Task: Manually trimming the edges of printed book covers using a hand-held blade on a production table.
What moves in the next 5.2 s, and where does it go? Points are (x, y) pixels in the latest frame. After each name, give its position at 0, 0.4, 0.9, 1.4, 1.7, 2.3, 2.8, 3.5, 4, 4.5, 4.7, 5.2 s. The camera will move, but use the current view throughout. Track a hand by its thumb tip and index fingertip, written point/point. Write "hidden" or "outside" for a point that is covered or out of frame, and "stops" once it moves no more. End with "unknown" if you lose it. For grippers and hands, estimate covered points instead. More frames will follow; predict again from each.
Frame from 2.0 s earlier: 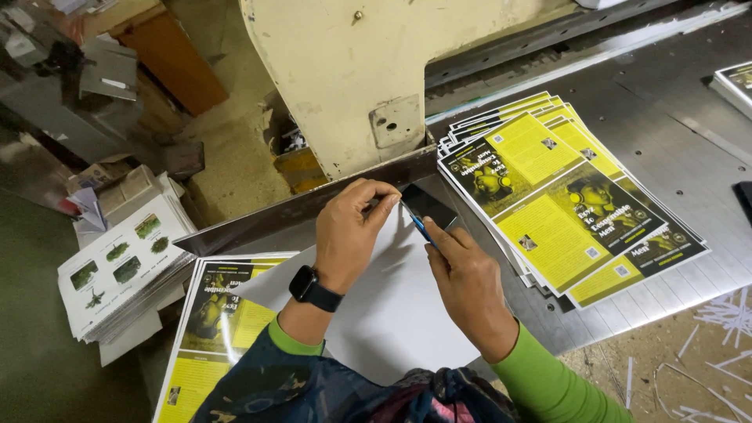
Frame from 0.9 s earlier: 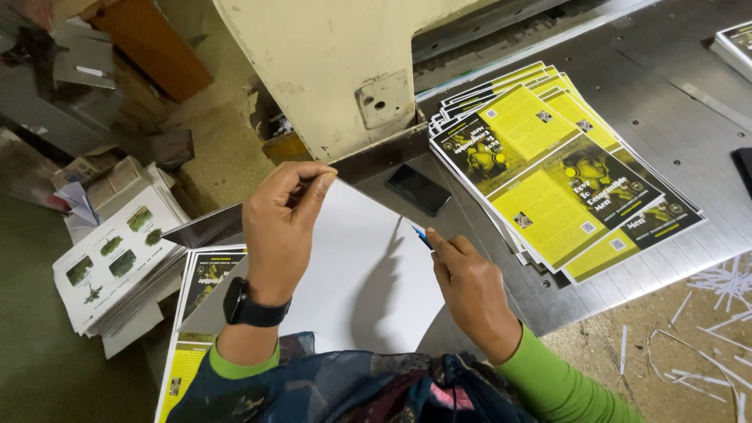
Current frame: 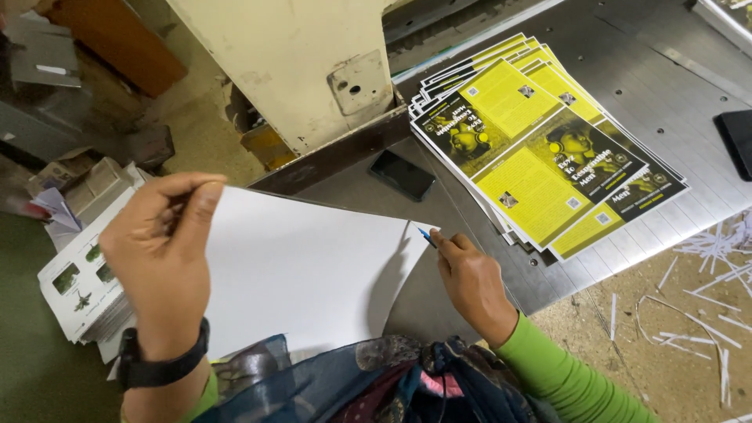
blue utility knife: (428, 236) (436, 236) (471, 232) (410, 256) (383, 262) (379, 261) (380, 266) (382, 267) (385, 273) (393, 267) stops
yellow and black book cover sheet with white back: (294, 276) (281, 282) (281, 280) (322, 278) (336, 280) (346, 293) (351, 295) (352, 296) (352, 298) (355, 300) stops
left hand: (218, 184)/(215, 181) (184, 195)/(184, 192) (183, 204)/(183, 198) (287, 198)/(292, 187) (301, 206)/(309, 193) (322, 217)/(329, 206) (335, 222)/(320, 210) (340, 228)/(317, 217) (342, 228)/(318, 219) (346, 232)/(319, 223) stops
right hand: (444, 251)/(435, 230) (451, 249)/(442, 230) (478, 246)/(474, 225) (403, 249)/(389, 229) (372, 255)/(355, 237) (370, 254)/(352, 236) (369, 258)/(353, 240) (368, 258)/(349, 239) (372, 264)/(354, 245) (380, 264)/(364, 248) (381, 268)/(364, 253) (380, 271)/(364, 255)

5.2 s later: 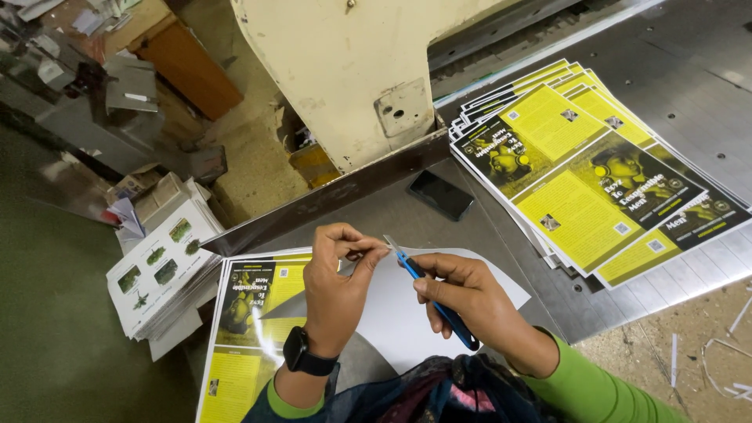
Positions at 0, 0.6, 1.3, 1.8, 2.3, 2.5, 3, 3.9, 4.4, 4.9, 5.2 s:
blue utility knife: (425, 288) (447, 302) (453, 280) (400, 230) (375, 219) (375, 220) (378, 222) (378, 223) (395, 222) (409, 202) (404, 193)
yellow and black book cover sheet with white back: (391, 316) (390, 317) (392, 286) (400, 298) (389, 298) (387, 299) (389, 302) (390, 302) (388, 302) (378, 283) (375, 286)
left hand: (385, 248)/(359, 240) (377, 249)/(348, 240) (361, 198)/(350, 193) (364, 222)/(352, 218) (357, 224)/(357, 220) (356, 225)/(357, 221) (356, 227)/(358, 221) (355, 228)/(358, 221) (358, 229)/(353, 220) (347, 226)/(343, 218) (349, 218)/(348, 203)
right hand: (415, 285)/(399, 269) (434, 300)/(423, 292) (446, 280)/(440, 273) (406, 239)/(401, 227) (381, 226)/(371, 217) (382, 227)/(370, 218) (385, 229)/(374, 220) (386, 228)/(376, 222) (401, 230)/(392, 219) (389, 222)/(398, 200) (384, 206)/(390, 197)

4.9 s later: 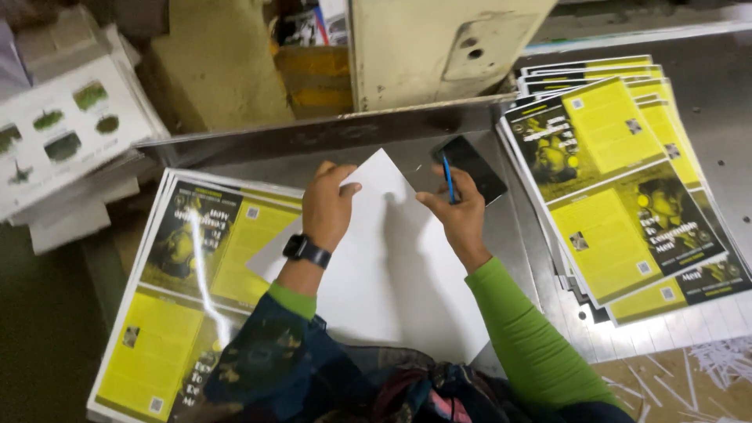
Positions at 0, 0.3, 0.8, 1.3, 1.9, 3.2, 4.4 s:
blue utility knife: (449, 180) (466, 175) (628, 332) outside (596, 367) (745, 341) outside
yellow and black book cover sheet with white back: (382, 264) (393, 277) (408, 278) (413, 273) (475, 354) (534, 274) (624, 215)
left hand: (360, 183)/(356, 169) (395, 191)/(398, 169) (364, 190)/(367, 154) (350, 192)/(352, 149) (456, 381)/(435, 359) (581, 243)/(676, 177) (572, 200)/(571, 190)
right hand: (417, 196)/(435, 172) (436, 184)/(445, 173) (604, 337)/(599, 327) outside (601, 361)/(558, 373) (677, 323)/(697, 322) (738, 402)/(734, 391)

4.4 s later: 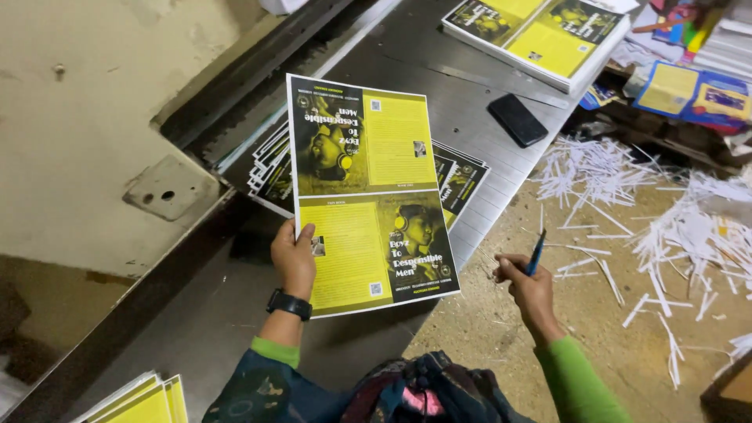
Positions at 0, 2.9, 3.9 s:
blue utility knife: (536, 255) hidden (549, 318)
left hand: (310, 224)/(307, 218) (233, 301)/(199, 292) (408, 322)/(424, 301)

